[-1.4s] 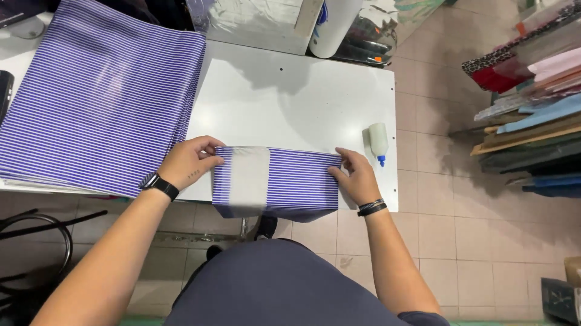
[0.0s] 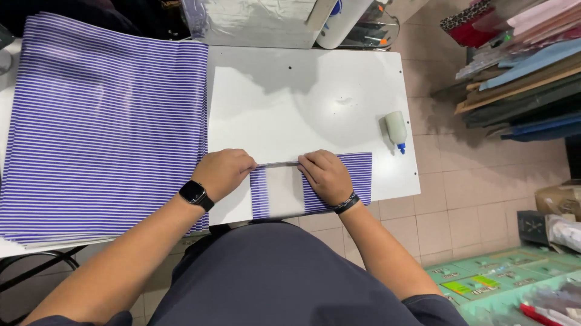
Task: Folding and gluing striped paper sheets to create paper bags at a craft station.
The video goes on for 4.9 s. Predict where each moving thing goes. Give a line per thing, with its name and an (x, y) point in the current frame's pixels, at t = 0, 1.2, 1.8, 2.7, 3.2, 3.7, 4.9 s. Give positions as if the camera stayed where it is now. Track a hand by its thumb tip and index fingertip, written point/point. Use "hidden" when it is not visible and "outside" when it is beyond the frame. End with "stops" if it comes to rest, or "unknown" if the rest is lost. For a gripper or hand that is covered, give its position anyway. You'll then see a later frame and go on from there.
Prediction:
left hand: (248, 169)/(253, 168) (244, 167)/(247, 171) (247, 169)/(247, 172) (246, 174)/(256, 176) (247, 175)/(259, 176) (246, 170)/(257, 174) (278, 195)/(286, 169)
right hand: (300, 166)/(298, 159) (355, 159)/(375, 139) (342, 168)/(330, 151) (312, 178)/(298, 167) (312, 177)/(297, 168) (316, 180)/(303, 168) (332, 178)/(318, 166)

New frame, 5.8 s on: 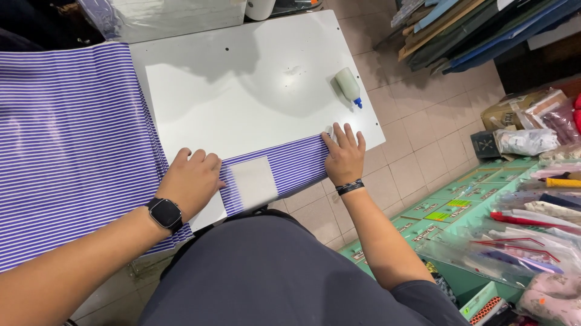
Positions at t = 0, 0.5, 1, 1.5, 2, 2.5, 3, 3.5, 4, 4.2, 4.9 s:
purple striped paper bag with white patch: (280, 177) (277, 176) (275, 173) (277, 172) (281, 174) (297, 174) (300, 178) (292, 202) (300, 298) (308, 303) (334, 255)
left hand: (221, 184)/(214, 168) (230, 176)/(221, 168) (258, 170)/(264, 154) (254, 192)/(230, 158) (244, 185)/(213, 160) (261, 174)/(254, 177) (267, 152)/(272, 152) (221, 206)/(232, 204) (220, 309)/(228, 295) (240, 306)/(241, 295) (290, 252)/(284, 246)
right hand: (339, 144)/(323, 133) (335, 141)/(329, 129) (272, 172)/(271, 144) (294, 164)/(314, 128) (310, 159)/(321, 134) (319, 163)/(318, 153) (291, 160)/(297, 169) (334, 155)/(331, 162) (358, 234)/(352, 234) (358, 244)/(357, 246) (366, 215)/(365, 218)

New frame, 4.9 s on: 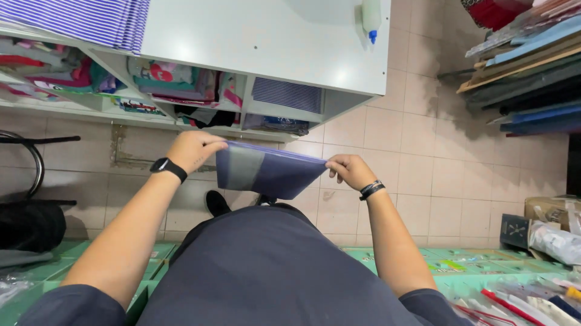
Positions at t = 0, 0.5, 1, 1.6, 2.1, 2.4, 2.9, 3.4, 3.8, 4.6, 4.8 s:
purple striped paper bag with white patch: (269, 170) (325, 108) (314, 114) (293, 117) (291, 101) (291, 102) (290, 99) stops
purple striped paper sheet: (73, 18) (73, 18) (73, 18) hidden hidden hidden hidden hidden hidden outside outside
left hand: (226, 141)/(226, 139) (253, 104)/(252, 107) (259, 157)/(258, 158) (245, 146)/(245, 144) (254, 143)/(254, 135) (237, 198)/(236, 196) (242, 240)/(241, 239) (223, 241)/(222, 240) (201, 181)/(204, 180) (89, 27)/(89, 26) (88, 20)/(86, 22)
right hand: (328, 163)/(325, 167) (384, 131)/(383, 122) (353, 154)/(354, 149) (320, 156)/(319, 156) (324, 119)/(317, 122) (307, 115)/(302, 116) (303, 106)/(296, 110) (297, 112)/(295, 118) (290, 176)/(295, 173) (235, 164)/(241, 161) (205, 140)/(209, 137)

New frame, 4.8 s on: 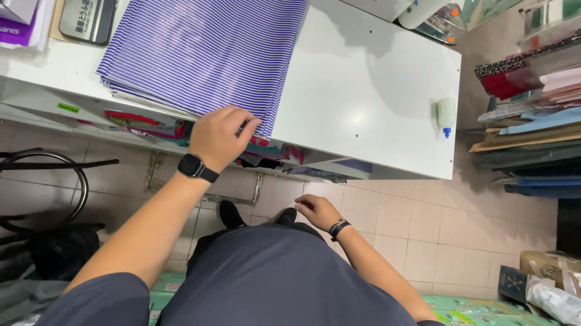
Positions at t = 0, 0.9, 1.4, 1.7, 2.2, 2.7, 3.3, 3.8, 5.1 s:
purple striped paper sheet: (207, 50) (363, 4) (350, 54) (351, 52) (366, 82) stops
small glue bottle with blue nozzle: (446, 116) (446, 116) (446, 116) (446, 110) (447, 99) (441, 46) (437, 44) (434, 64) (443, 126)
left hand: (259, 123)/(254, 122) (438, 122)/(422, 131) (402, 139)/(397, 140) (384, 111)/(393, 91) (409, 106)/(405, 92) (422, 86)/(419, 60) (420, 86)/(416, 58) (414, 84)/(416, 52) (417, 87)/(417, 51)
right hand: (298, 206)/(297, 201) (409, 100)/(411, 85) (408, 101)/(403, 95) (441, 94)/(444, 89) (460, 82)/(454, 87) (441, 36)/(439, 37) (434, 35)/(434, 39) (430, 55)/(429, 59) (441, 119)/(435, 126)

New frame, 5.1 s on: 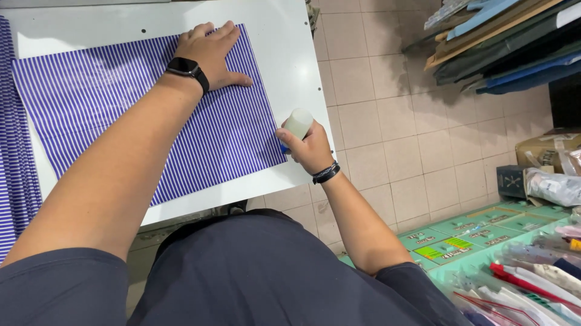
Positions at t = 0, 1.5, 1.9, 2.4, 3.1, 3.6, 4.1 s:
purple striped paper sheet: (150, 118) (96, 217) (160, 233) (176, 202) (194, 198) (190, 198) (181, 207)
small glue bottle with blue nozzle: (296, 128) hidden (307, 95) stops
left hand: (253, 83)/(237, 29) outside (80, 215)/(84, 212) (88, 189)/(93, 187) (98, 206)/(102, 192) (93, 200)/(101, 184) (88, 201)/(101, 197)
right hand: (277, 130)/(282, 135) (275, 174)/(280, 130) (252, 180)/(257, 171) (253, 161)/(253, 152) (251, 170)/(247, 150) (228, 173)/(223, 147) (179, 176)/(180, 159)

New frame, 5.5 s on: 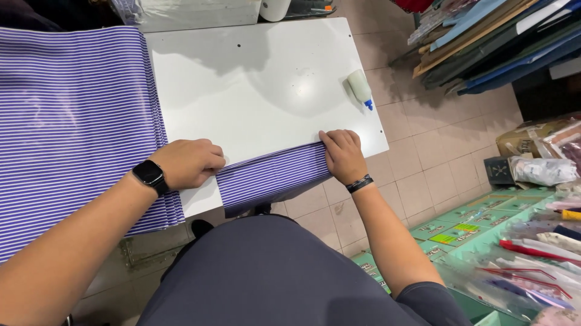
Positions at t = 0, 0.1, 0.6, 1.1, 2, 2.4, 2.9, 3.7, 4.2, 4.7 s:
left hand: (213, 171)/(208, 176) (213, 171)/(207, 176) (212, 169)/(207, 175) (239, 180)/(249, 158) (262, 167)/(258, 165) (259, 168)/(257, 163) (247, 172)/(244, 167) (219, 181)/(214, 176) (208, 186)/(209, 181) (194, 188)/(195, 184)
right hand: (326, 146)/(320, 135) (329, 144)/(323, 133) (309, 153)/(298, 141) (283, 163)/(270, 151) (286, 162)/(273, 153) (293, 160)/(279, 151) (318, 156)/(308, 143) (338, 154)/(331, 135) (294, 164)/(295, 150) (294, 165)/(296, 151)

